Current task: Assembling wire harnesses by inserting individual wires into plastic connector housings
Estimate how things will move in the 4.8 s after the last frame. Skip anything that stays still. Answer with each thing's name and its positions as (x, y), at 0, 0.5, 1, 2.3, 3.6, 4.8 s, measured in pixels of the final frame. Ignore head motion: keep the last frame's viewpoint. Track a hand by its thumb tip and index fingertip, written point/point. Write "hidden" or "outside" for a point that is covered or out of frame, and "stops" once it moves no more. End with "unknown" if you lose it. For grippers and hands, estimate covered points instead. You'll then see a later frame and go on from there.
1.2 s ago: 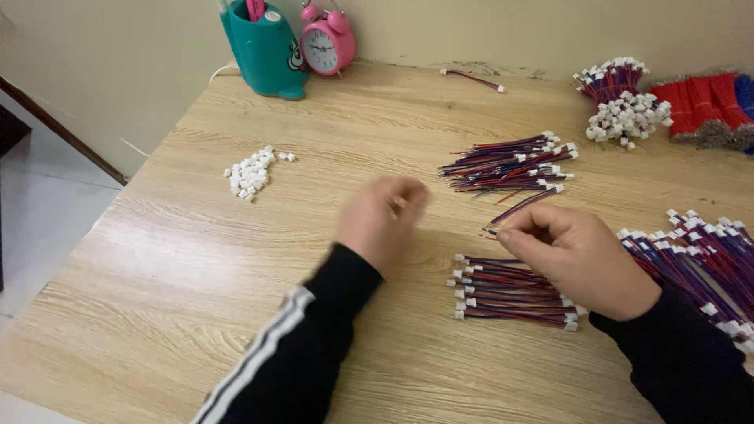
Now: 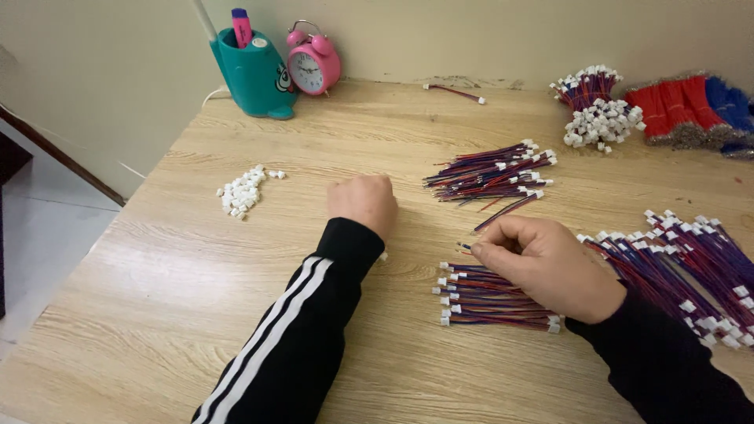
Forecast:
red and blue wire harness: (468, 247) (468, 251) (468, 252) (469, 255) (463, 263) (465, 253)
left hand: (378, 193)/(381, 197) (459, 251)/(457, 247) (458, 251)/(460, 252) (446, 238)/(452, 242) stops

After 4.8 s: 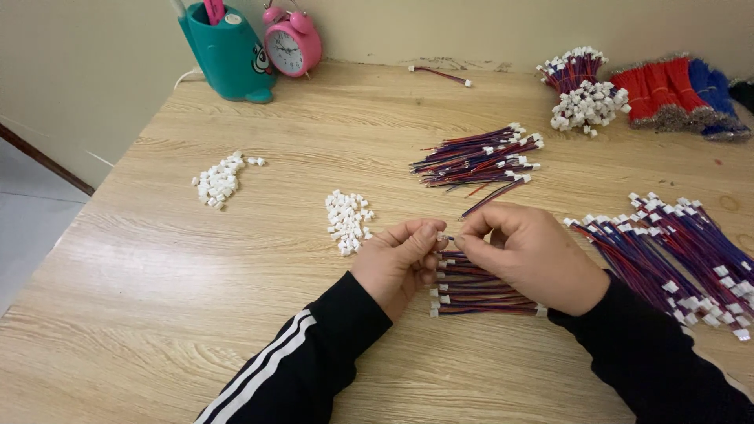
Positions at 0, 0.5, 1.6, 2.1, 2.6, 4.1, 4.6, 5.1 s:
left hand: (433, 224)/(443, 225) (437, 228)/(445, 227) (440, 231)/(444, 231) (440, 229)/(442, 222) (441, 233)/(444, 236) (425, 221)/(426, 219) stops

